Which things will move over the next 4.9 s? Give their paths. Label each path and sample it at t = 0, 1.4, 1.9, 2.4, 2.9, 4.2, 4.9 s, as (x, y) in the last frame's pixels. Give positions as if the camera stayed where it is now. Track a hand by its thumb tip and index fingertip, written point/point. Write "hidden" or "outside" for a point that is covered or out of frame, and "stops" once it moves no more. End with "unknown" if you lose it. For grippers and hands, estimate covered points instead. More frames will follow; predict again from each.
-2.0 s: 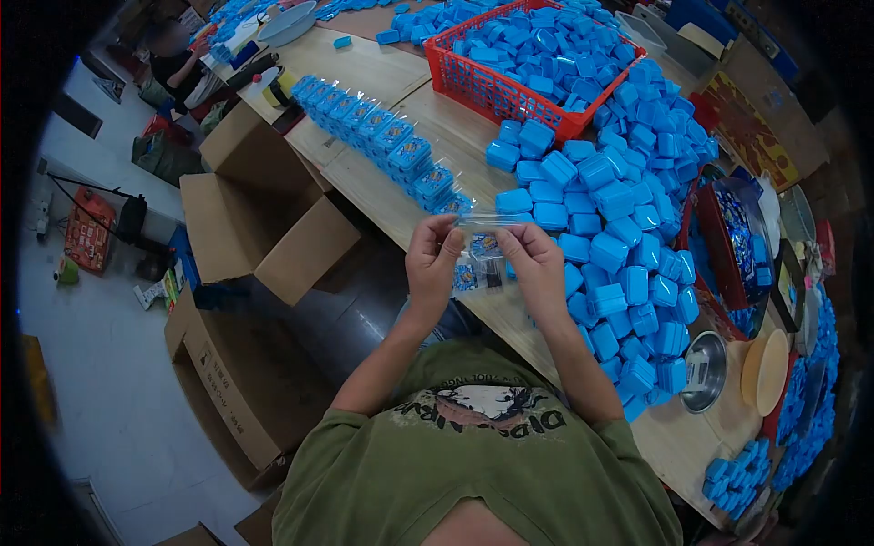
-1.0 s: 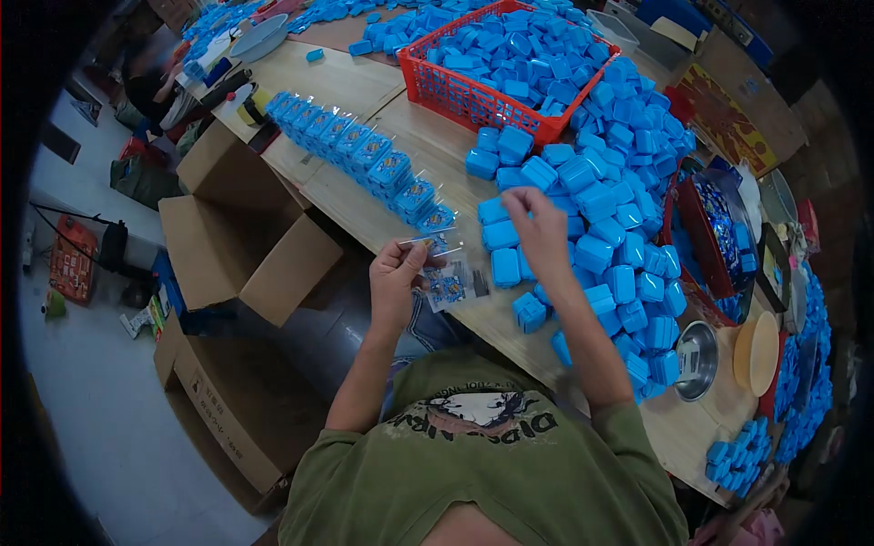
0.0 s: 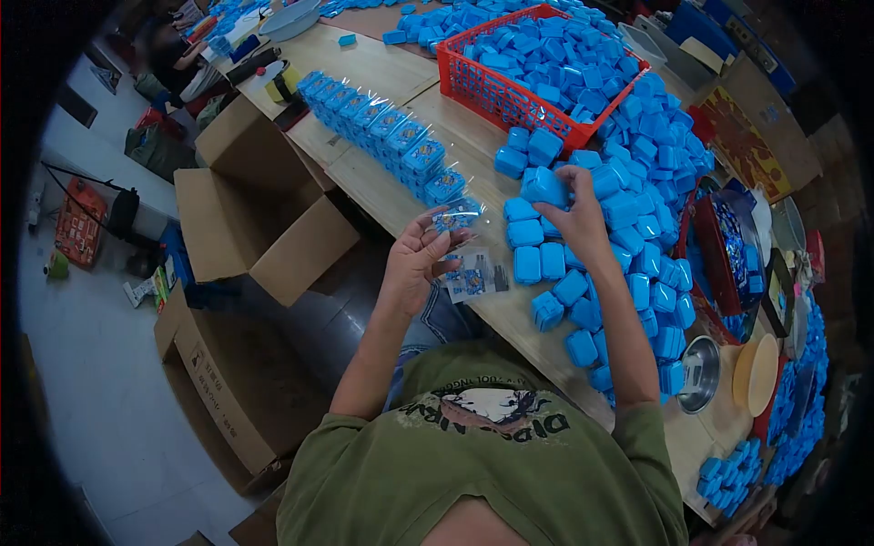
clear printed plastic bag: (456, 218) (491, 230) hidden hidden hidden hidden hidden
small blue plastic box: (544, 187) (559, 230) (567, 232) (553, 263) (556, 283) (556, 295) (560, 293)
left hand: (446, 235)/(443, 210) (481, 243)/(478, 216) (539, 240)/(530, 222) (558, 271)/(546, 250) (564, 307)/(537, 281) (566, 321)/(546, 287) (571, 319)/(560, 279)
right hand: (539, 204)/(560, 175) (546, 260)/(561, 218) (548, 247)/(576, 216) (573, 257)/(570, 229) (564, 282)/(554, 262) (563, 307)/(571, 300) (562, 308)/(569, 304)

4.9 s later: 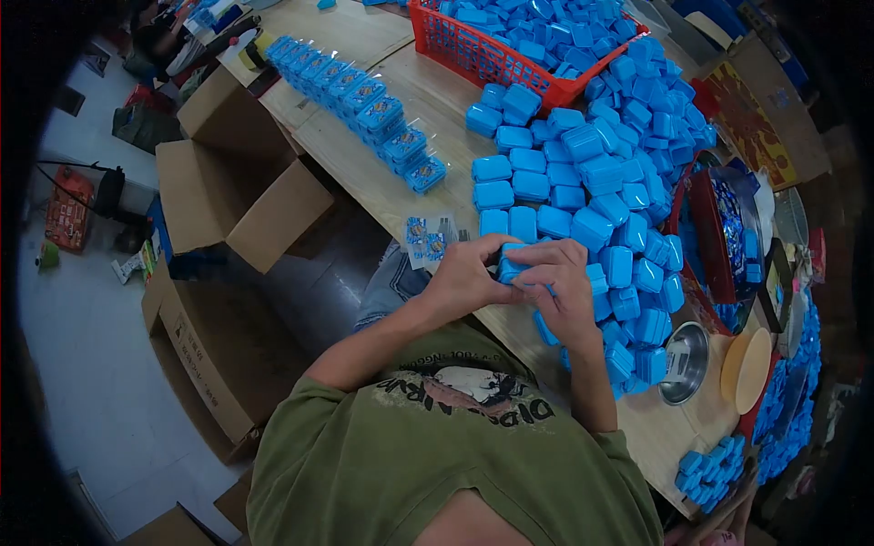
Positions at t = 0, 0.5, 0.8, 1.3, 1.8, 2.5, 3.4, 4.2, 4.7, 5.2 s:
clear printed plastic bag: hidden hidden (522, 271) hidden hidden hidden hidden (536, 253) (528, 229) (521, 206)
small blue plastic box: (513, 263) (509, 266) (505, 268) (506, 263) (502, 270) (506, 279) (502, 273) (514, 283) (508, 248) (500, 228)
left hand: (531, 294)/(522, 247) (519, 293)/(520, 244) (522, 299)/(511, 246) (520, 290)/(506, 251) (514, 289)/(508, 246) (510, 291)/(510, 253) (510, 298)/(504, 255) (516, 300)/(525, 261) (523, 275)/(513, 238) (508, 220)/(505, 208)
right hand: (521, 281)/(527, 277) (515, 288)/(531, 283) (511, 292)/(528, 286) (515, 283)/(525, 289) (506, 286)/(516, 274) (503, 294)/(520, 267) (505, 285)/(522, 274) (513, 295)/(530, 274) (524, 260)/(536, 224) (488, 263)/(523, 219)

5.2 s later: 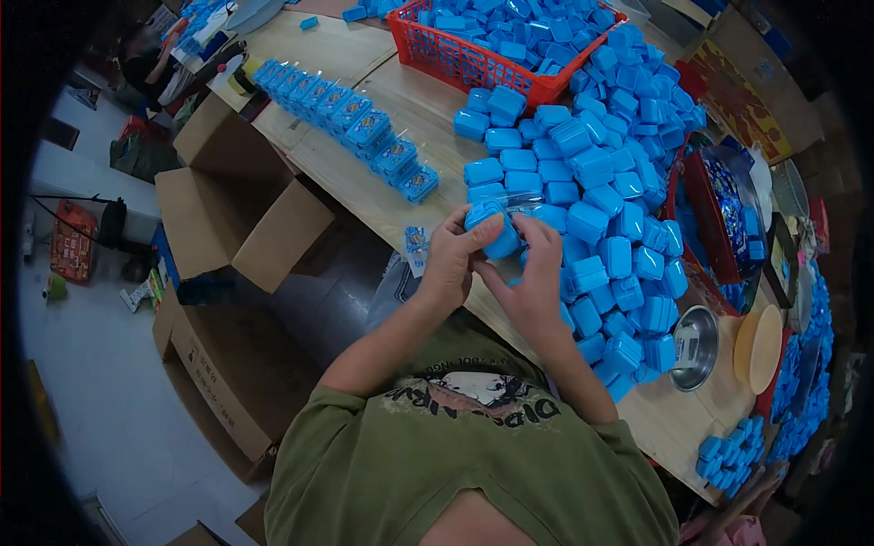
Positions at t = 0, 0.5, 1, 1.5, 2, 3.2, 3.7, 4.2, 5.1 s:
clear printed plastic bag: (511, 206) (488, 209) (468, 215) (466, 221) (471, 212) (477, 216) (487, 209) (469, 195) (490, 202)
small blue plastic box: (493, 229) (516, 222) (531, 218) (531, 220) (525, 221) (517, 222) (508, 223) (500, 219) (495, 206)
left hand: (499, 221)/(496, 210) (479, 209)/(485, 198) (440, 203)/(446, 200) (434, 203)/(444, 199) (442, 205)/(456, 196) (455, 206)/(467, 191) (485, 207)/(475, 190) (492, 211)/(476, 192) (511, 226)/(506, 213)
right hand: (485, 265)/(513, 218) (504, 244)/(531, 201) (524, 240)/(544, 193) (521, 245)/(536, 197) (520, 246)/(528, 202) (520, 245)/(526, 202) (515, 245)/(510, 201) (501, 237)/(502, 193) (528, 228)/(521, 232)

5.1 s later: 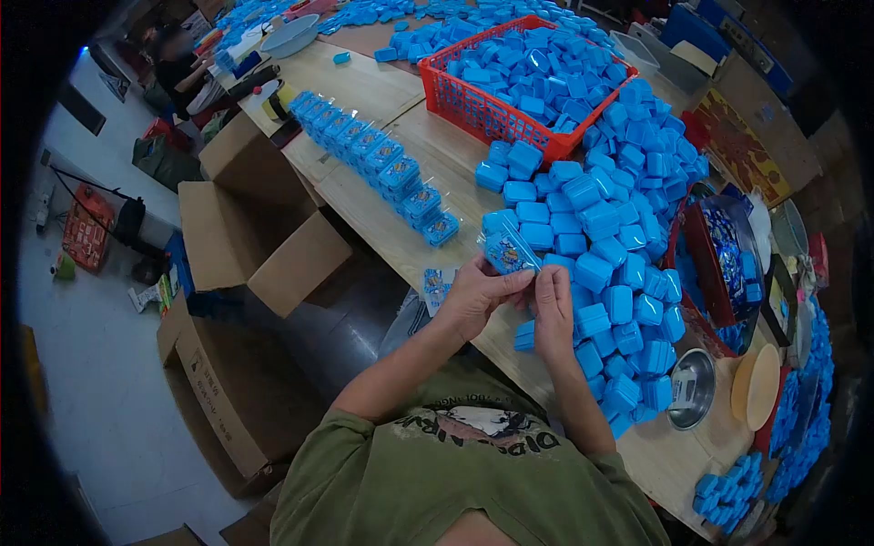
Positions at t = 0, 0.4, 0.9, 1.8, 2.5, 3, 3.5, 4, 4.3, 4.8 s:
clear printed plastic bag: (508, 251) (501, 252) (484, 254) (445, 213) stops
small blue plastic box: (512, 255) (503, 254) (485, 256) (445, 215) stops
clear printed plastic bag: hidden hidden hidden (437, 288) (437, 288) (445, 288) (449, 287) (447, 277) (444, 263) (457, 265)
left hand: (526, 274)/(522, 262) (519, 277)/(515, 267) (498, 272)/(495, 263) (409, 280)/(417, 271) (431, 282)/(423, 260) (436, 279)/(427, 266) (445, 284)/(437, 269) (449, 293)/(441, 251) (447, 282)/(432, 249) (448, 257)/(446, 254)
right hand: (540, 276)/(534, 279) (535, 277)/(524, 281) (501, 292)/(510, 280) (429, 238)/(475, 183) (435, 230)/(480, 177) (478, 255)/(499, 207) (465, 273)/(460, 267) (475, 268)/(470, 269) (480, 250)/(480, 248) (473, 266)/(473, 269)

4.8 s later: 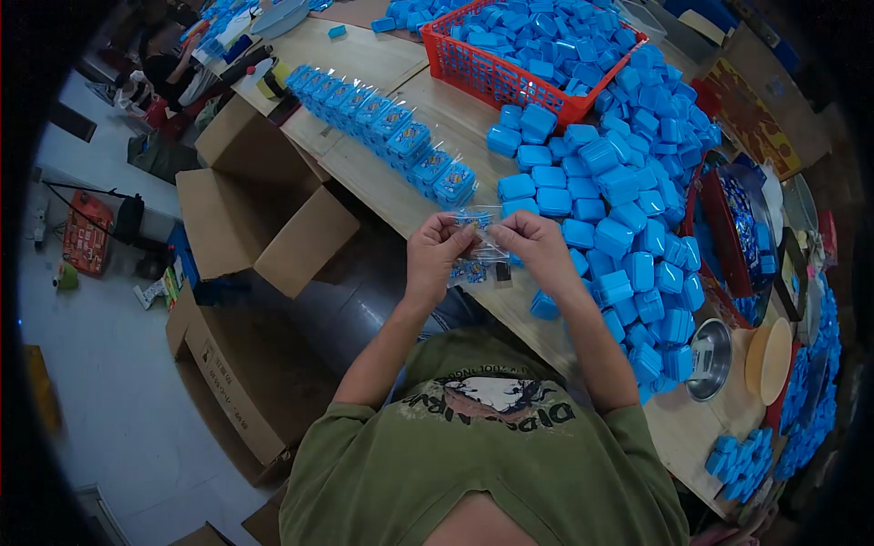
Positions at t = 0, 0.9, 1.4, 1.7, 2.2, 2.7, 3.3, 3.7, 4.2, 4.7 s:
clear printed plastic bag: (478, 232) (480, 234) (483, 235) (454, 221) (431, 215) (445, 211) (468, 225) stops
small blue plastic box: (516, 187) (516, 187) (516, 187) (516, 187) (511, 186) (521, 190) (517, 221) (516, 222) (513, 225) (511, 228)
left hand: (467, 225)/(463, 221) (462, 233)/(459, 233) (472, 249)/(472, 244) (444, 233)/(451, 229) (428, 228)/(435, 209) (436, 228)/(447, 213) (452, 241)/(461, 218) (455, 243)/(462, 216) (454, 240)/(458, 212) (443, 229)/(463, 220)
right hand: (493, 233)/(493, 236) (499, 232)/(499, 224) (501, 234)/(503, 224) (526, 210)/(525, 188) (525, 184)/(517, 177) (525, 216)/(524, 168) (527, 248)/(520, 195) (529, 247)/(521, 195) (530, 248)/(518, 197) (528, 251)/(516, 203)

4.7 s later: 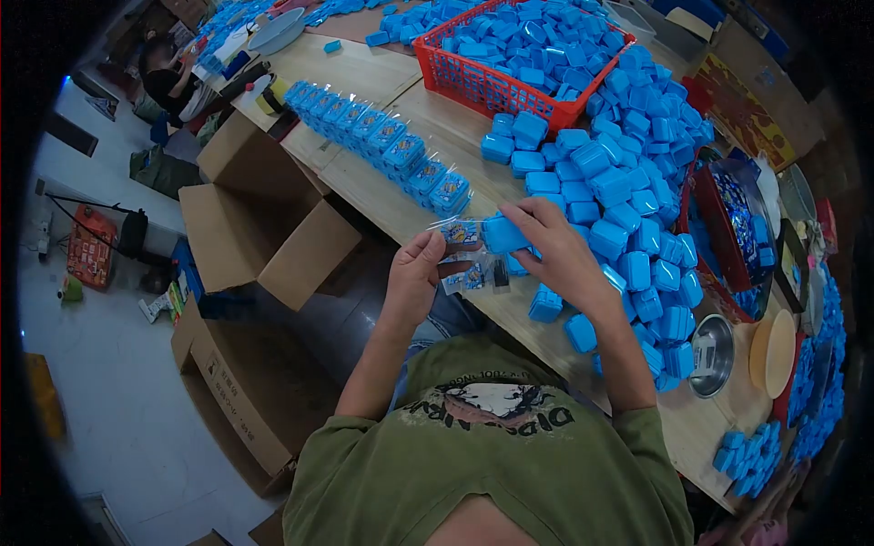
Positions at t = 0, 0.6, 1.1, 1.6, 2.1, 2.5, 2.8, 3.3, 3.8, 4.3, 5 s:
clear printed plastic bag: (451, 188) (451, 188) (451, 188) (451, 188) (451, 188) (451, 188) (451, 188) (451, 188) (451, 188) (444, 199) (417, 175)
small blue plastic box: (451, 191) (451, 191) (451, 191) (451, 191) (451, 191) (451, 191) (451, 191) (451, 191) (451, 191) (444, 201) (417, 176)
clear printed plastic bag: (460, 233) (463, 234) (464, 232) (460, 211) (456, 206) (469, 210) (488, 217) (487, 218) (466, 228) (447, 185) (421, 159)
small blue plastic box: (505, 233) (505, 237) (500, 235) (493, 224) (488, 219) (499, 225) (492, 218) (489, 220) (468, 229) (448, 186) (422, 162)
left hand: (438, 236)/(457, 227) (458, 245)/(470, 239) (462, 244)/(466, 238) (463, 228)/(417, 201) (463, 211)/(454, 199) (489, 219)/(475, 205) (505, 227)/(490, 214) (508, 231)/(497, 223) (480, 242)/(476, 227) (428, 233)/(441, 221) (437, 265)/(425, 246)
right hand: (522, 255)/(507, 208) (521, 258)/(506, 212) (517, 258)/(500, 210) (503, 247)/(503, 203) (500, 247)/(527, 210) (518, 235)/(521, 238) (519, 236)/(518, 241) (521, 239)/(513, 242) (490, 265)/(510, 196) (435, 221)/(461, 140) (407, 191)/(449, 125)

